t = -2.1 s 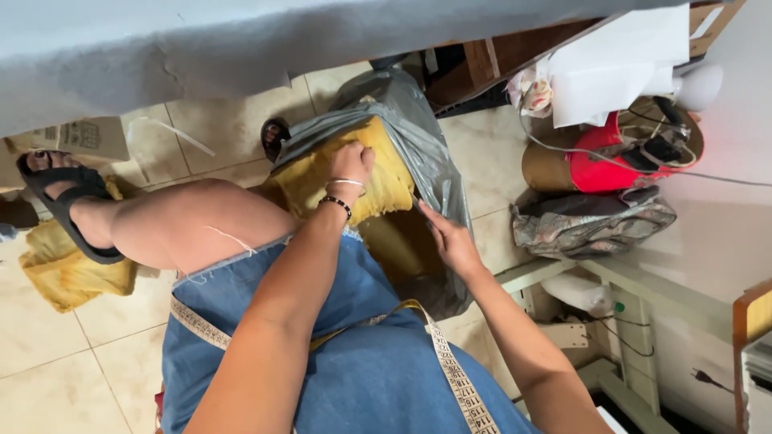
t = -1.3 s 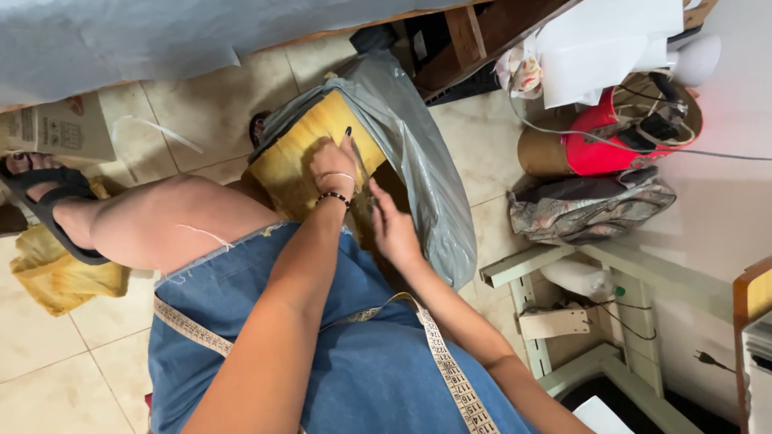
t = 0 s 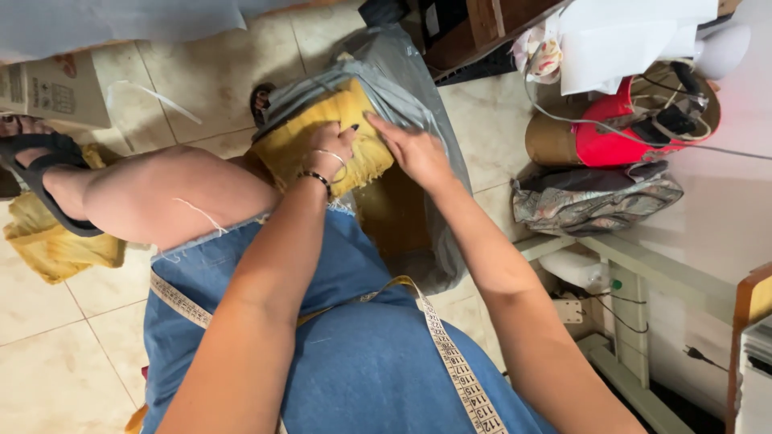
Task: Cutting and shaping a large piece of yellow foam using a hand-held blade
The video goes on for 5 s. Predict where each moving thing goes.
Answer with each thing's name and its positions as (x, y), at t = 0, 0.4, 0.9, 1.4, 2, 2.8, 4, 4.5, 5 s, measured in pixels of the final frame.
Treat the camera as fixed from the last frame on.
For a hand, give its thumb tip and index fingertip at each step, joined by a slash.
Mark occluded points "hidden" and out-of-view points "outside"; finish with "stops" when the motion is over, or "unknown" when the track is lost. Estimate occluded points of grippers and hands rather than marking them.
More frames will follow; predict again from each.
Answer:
knife with steel blade: (364, 113) (382, 152) (406, 197) (397, 126) (393, 142) (392, 129) (379, 121) (362, 120) (384, 255)
left hand: (356, 129)/(348, 142) (351, 132)/(345, 142) (359, 133)/(347, 142) (377, 143)/(367, 147) (373, 132)/(358, 139) (363, 111)/(327, 118) (351, 129)/(348, 137) (339, 119)/(333, 128) (331, 115)/(326, 123)
right hand: (384, 137)/(363, 115) (406, 188)/(392, 163) (421, 229)/(412, 204) (407, 145)/(405, 130) (387, 141)/(393, 129) (361, 151)/(362, 152) (398, 155)/(388, 134) (383, 149)/(365, 125) (420, 272)/(407, 251)

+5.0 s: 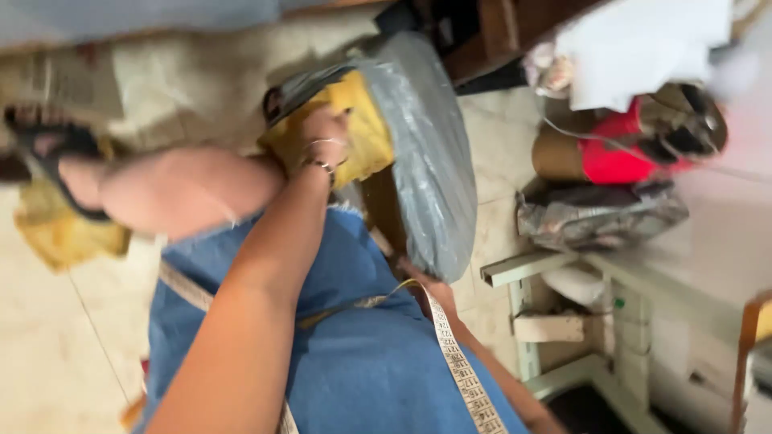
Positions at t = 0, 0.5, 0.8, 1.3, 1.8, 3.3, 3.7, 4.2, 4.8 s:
large yellow foam piece: (332, 133) (340, 120) (340, 120) (349, 123) (333, 130) (336, 132) (347, 130) stops
knife with steel blade: (386, 247) (388, 112) (401, 118) (430, 142) (400, 76) (415, 95) (414, 112) (390, 128) (447, 184)
left hand: (342, 102)/(336, 111) (371, 115)/(357, 130) (406, 126)/(368, 137) (402, 135)/(395, 114) (377, 122)/(372, 118) (385, 98)/(360, 118) (362, 99)/(362, 119) (361, 95)/(358, 112) (373, 98)/(355, 112)
right hand: (421, 266)/(409, 244) (384, 151)/(395, 133) (375, 164)/(388, 149) (377, 167)/(390, 152) (390, 116)/(394, 111) (393, 124)/(389, 126) (422, 137)/(422, 107) (404, 167)/(393, 144) (440, 203)/(449, 184)

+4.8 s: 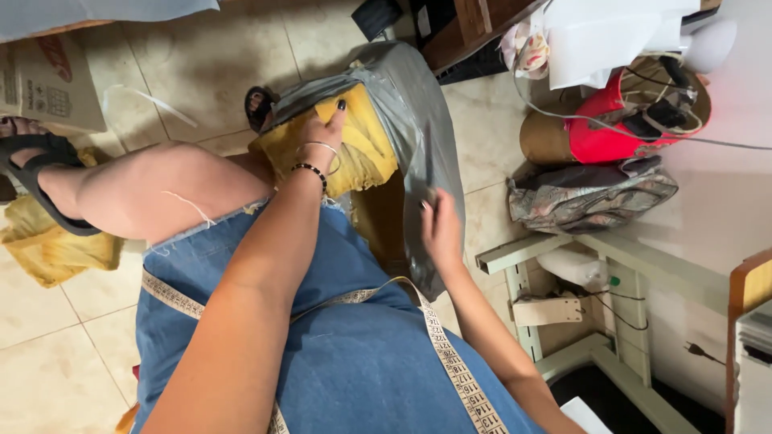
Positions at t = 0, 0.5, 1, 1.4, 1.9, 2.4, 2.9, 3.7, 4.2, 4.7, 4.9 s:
large yellow foam piece: (328, 142) (316, 138) (307, 117) (299, 120) (310, 125) (301, 124) (309, 129) (295, 124) (331, 101) (341, 107) (341, 106)
knife with steel blade: (428, 183) (385, 119) (374, 104) (316, 84) (355, 179) (317, 81) (354, 181) (312, 56) (376, 28) (378, 63) (378, 76)
left hand: (348, 105)/(333, 120) (372, 124)/(342, 137) (313, 102)/(322, 122) (315, 101)/(323, 119) (317, 101)/(316, 116) (320, 105)/(315, 116) (311, 103)/(305, 110) (320, 97)/(317, 125) (361, 105)/(354, 121) (357, 118)/(349, 137) (354, 114)/(345, 133)
right hand: (423, 203)/(430, 184) (353, 155)/(362, 147) (387, 142)/(375, 134) (333, 115)/(318, 89) (374, 214)/(364, 187) (337, 112)/(322, 89) (374, 218)/(360, 191) (326, 90)/(325, 79) (365, 38)/(381, 38) (377, 19)/(386, 20) (378, 28)/(387, 28)

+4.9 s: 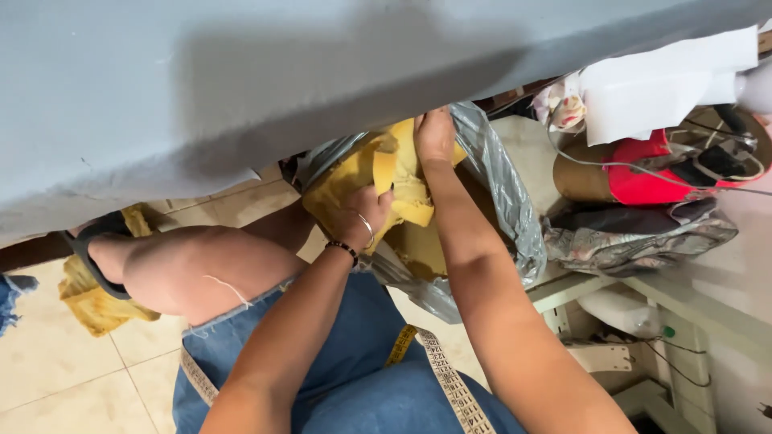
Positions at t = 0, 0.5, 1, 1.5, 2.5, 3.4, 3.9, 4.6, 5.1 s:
large yellow foam piece: (376, 178) (378, 175) (354, 185) (364, 184) (352, 189) (379, 192) (373, 188) (380, 183) (386, 163)
knife with steel blade: (414, 151) (416, 183) (389, 192) (383, 166) (389, 189) (400, 235) (392, 162) (432, 240) (425, 222)
left hand: (390, 188)/(380, 203) (380, 177)/(364, 177) (358, 175)/(342, 182) (363, 167)/(352, 176) (339, 179)/(330, 194) (352, 185)/(344, 184) (361, 189)/(346, 184) (366, 178)/(350, 176) (394, 212)/(379, 192)
right hand: (413, 103)/(421, 102) (404, 178)/(400, 167) (373, 200)/(370, 188) (401, 200)/(387, 174) (418, 230)/(402, 204) (416, 268)/(407, 243) (412, 199)/(399, 175) (444, 275)/(436, 248) (429, 234)/(425, 214)

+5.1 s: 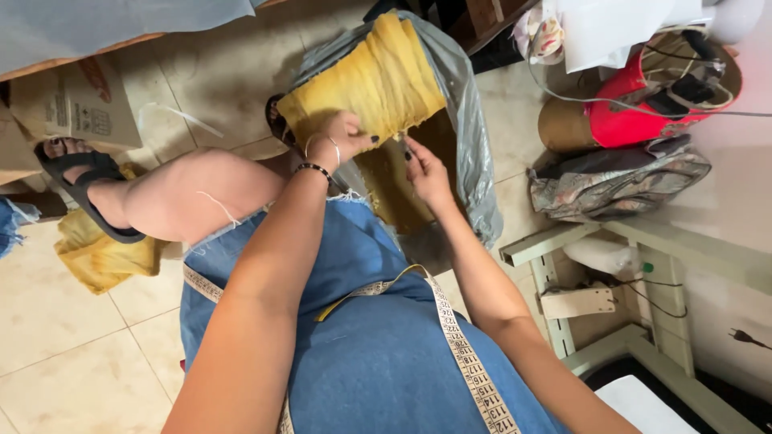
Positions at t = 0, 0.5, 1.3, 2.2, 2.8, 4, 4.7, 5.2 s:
large yellow foam piece: (364, 90) (317, 96) (332, 88) (335, 85) (372, 123) (363, 143) (380, 123) (378, 122)
knife with steel blade: (404, 145) (352, 166) (361, 78) (395, 144) (453, 64) (391, 99) (398, 47) (420, 73)
left hand: (374, 139)/(359, 122) (353, 126)/(333, 127) (344, 106)/(330, 108) (339, 106)/(323, 108) (371, 151)/(354, 151) (372, 135)/(359, 136) (375, 130)/(368, 138) (365, 121)/(355, 120)
right hand: (408, 156)/(403, 137) (357, 172)/(350, 150) (376, 111)/(367, 84) (405, 178)/(403, 151) (418, 106)/(429, 96) (382, 125)/(381, 121) (397, 76)/(400, 81) (406, 87)/(411, 91)

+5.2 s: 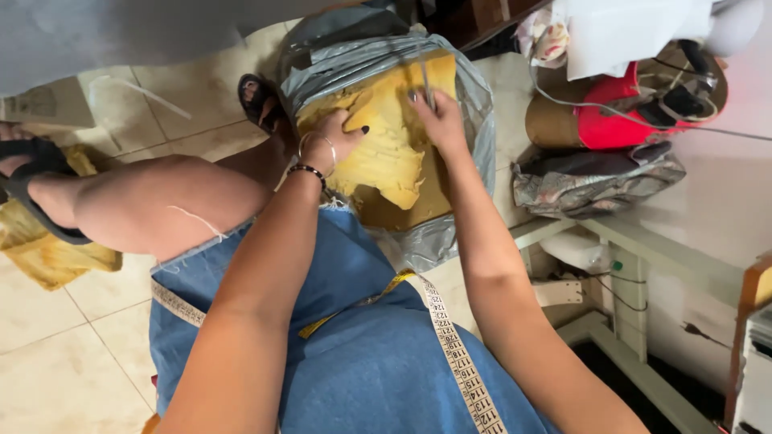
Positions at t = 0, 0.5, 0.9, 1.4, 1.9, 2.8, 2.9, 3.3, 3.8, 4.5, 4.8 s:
large yellow foam piece: (376, 130) (383, 115) (376, 115) (375, 116) (350, 107) (355, 114) (357, 116) (366, 119) (374, 102) (376, 108) (370, 114)
knife with steel blade: (426, 82) (414, 160) (411, 138) (400, 141) (372, 169) (375, 154) (381, 184) (381, 94) (405, 45) (404, 54) (424, 64)
left hand: (363, 129)/(350, 124) (366, 107)/(335, 94) (388, 146)/(338, 125) (393, 141)/(336, 121) (340, 124)/(309, 121) (345, 118)/(319, 117) (346, 119)/(319, 116) (368, 129)/(337, 119) (380, 131)/(361, 122) (350, 151)/(330, 142) (346, 133)/(296, 116)
right hand: (409, 96)/(414, 100) (384, 160)/(404, 147) (374, 158)/(400, 146) (367, 169)/(392, 150) (350, 173)/(358, 151) (385, 184)/(374, 155) (397, 207)/(385, 180) (386, 129)/(392, 128) (385, 84)/(394, 79) (384, 70)/(397, 71) (385, 90)/(407, 84)

